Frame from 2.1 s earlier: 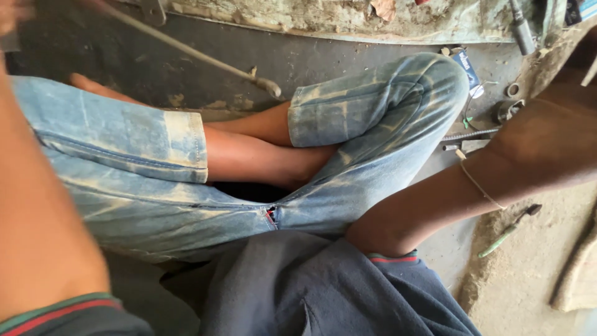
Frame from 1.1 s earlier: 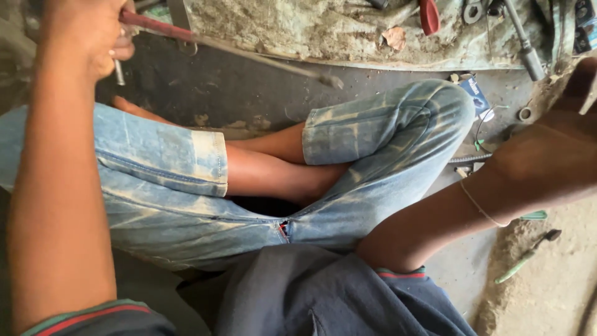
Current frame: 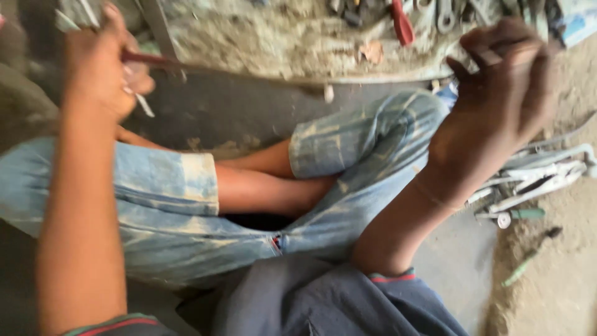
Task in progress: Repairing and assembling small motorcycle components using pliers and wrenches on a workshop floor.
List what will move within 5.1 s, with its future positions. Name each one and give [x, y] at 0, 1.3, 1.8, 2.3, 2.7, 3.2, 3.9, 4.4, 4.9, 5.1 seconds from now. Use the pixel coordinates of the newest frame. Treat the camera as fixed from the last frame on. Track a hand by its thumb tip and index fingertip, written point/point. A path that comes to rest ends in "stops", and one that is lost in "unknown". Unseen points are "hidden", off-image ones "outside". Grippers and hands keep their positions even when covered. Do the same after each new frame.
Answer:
T-handle socket wrench with red grip: [219, 73] [350, 87] [514, 258] [545, 241] [577, 223] stops
long flat screwdriver with red handle: hidden outside outside outside outside outside [347, 12] [175, 84] [212, 106] [159, 122]
left hand: [107, 7]/[120, 39] [168, 43]/[169, 67] outside unknown
right hand: [524, 53]/[499, 43] [483, 161]/[491, 147] [493, 276]/[481, 266] [473, 194]/[539, 206] [298, 15]/outside [268, 26]/[270, 58] [277, 87]/[289, 101] [225, 140]/[243, 149] [218, 144]/[226, 153] [209, 173]/[214, 171]

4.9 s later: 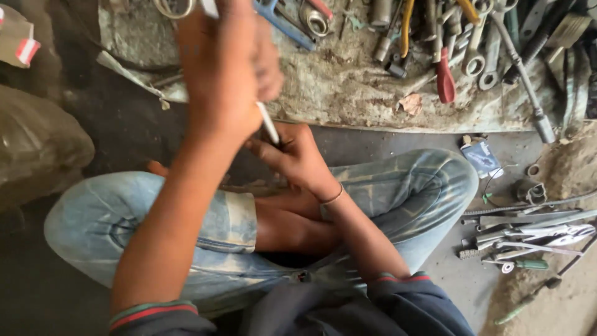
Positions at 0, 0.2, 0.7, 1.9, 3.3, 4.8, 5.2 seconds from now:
long flat screwdriver with red handle: [264, 117] [196, 121] [171, 129] [425, 95] [317, 39] outside outside
left hand: outside/[240, 51] outside/[72, 39] outside/[13, 62] [358, 155]/[341, 141] [267, 64]/[246, 62] [498, 173]/[517, 154] [415, 228]/[430, 222]
right hand: [252, 148]/[259, 156] [241, 178]/[245, 174] [261, 199]/[263, 190] [434, 77]/[409, 106] [593, 165]/[589, 160] [593, 207]/[566, 209] [551, 305]/[529, 296]

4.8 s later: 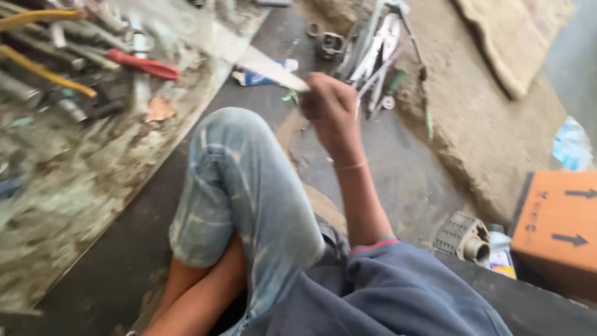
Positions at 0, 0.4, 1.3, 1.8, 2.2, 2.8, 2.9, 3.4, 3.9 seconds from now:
long flat screwdriver with red handle: [247, 56] [439, 76] [397, 103] stops
left hand: [184, 171]/[157, 158] [282, 202]/[278, 192] outside outside outside outside outside outside outside
right hand: [316, 84]/[310, 101] [427, 133]/[412, 143] outside outside/[8, 122] outside outside outside unknown

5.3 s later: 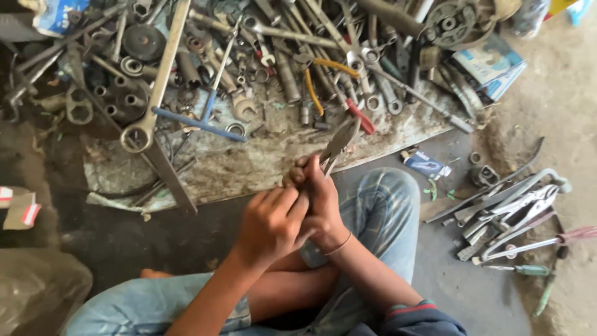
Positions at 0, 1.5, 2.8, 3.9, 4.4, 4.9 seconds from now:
combination pliers with one red handle: [328, 161] [163, 189] [258, 208] [317, 229] stops
left hand: [318, 208]/[299, 181] [106, 131]/[132, 146] [252, 150]/[260, 173] [323, 169]/[324, 195] stops
right hand: [314, 162]/[303, 164] [261, 219]/[262, 232] [268, 203]/[263, 221] [331, 229]/[324, 240] [332, 233]/[323, 243] [332, 235]/[325, 244]

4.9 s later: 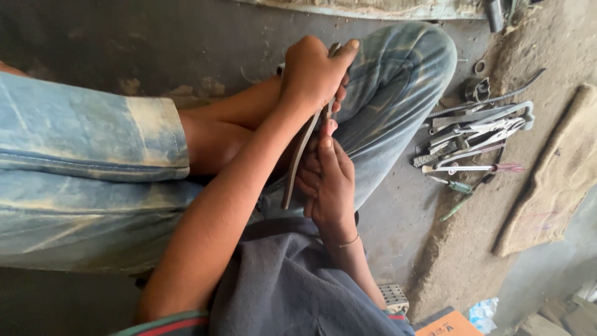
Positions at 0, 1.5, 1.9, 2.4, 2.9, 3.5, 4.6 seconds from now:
combination pliers with one red handle: [319, 121] [303, 112] [254, 78] [226, 69] [288, 147] [462, 182] [500, 146]
left hand: [359, 41]/[341, 80] [367, 27]/[336, 90] outside/[237, 15] outside/[213, 30] [243, 58]/[259, 103] [293, 52]/[285, 14] outside
right hand: [332, 136]/[318, 144] [337, 133]/[318, 147] [315, 174]/[300, 191] [237, 140]/[278, 64] [274, 220]/[303, 174] [441, 180]/[441, 191] outside

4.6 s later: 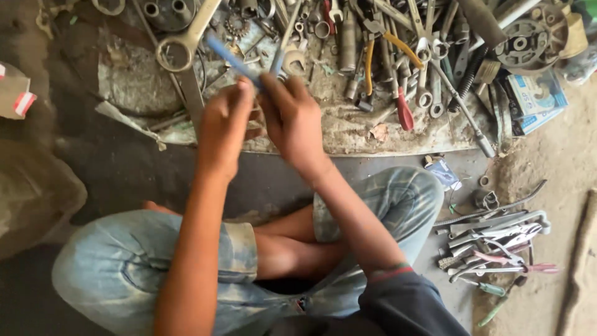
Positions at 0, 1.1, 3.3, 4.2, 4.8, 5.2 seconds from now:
T-handle socket wrench with blue grip: [281, 51] [300, 197] [373, 251] [369, 242] [394, 285] [427, 275]
left hand: [240, 87]/[248, 99] [255, 129]/[227, 151] [341, 170]/[331, 164] [324, 184]/[303, 179] [447, 270]/[415, 266] [465, 314]/[417, 275]
right hand: [262, 104]/[257, 82] [295, 202]/[297, 194] outside/[451, 330] [463, 322]/[457, 308] [377, 294]/[380, 297] [402, 269]/[400, 267]

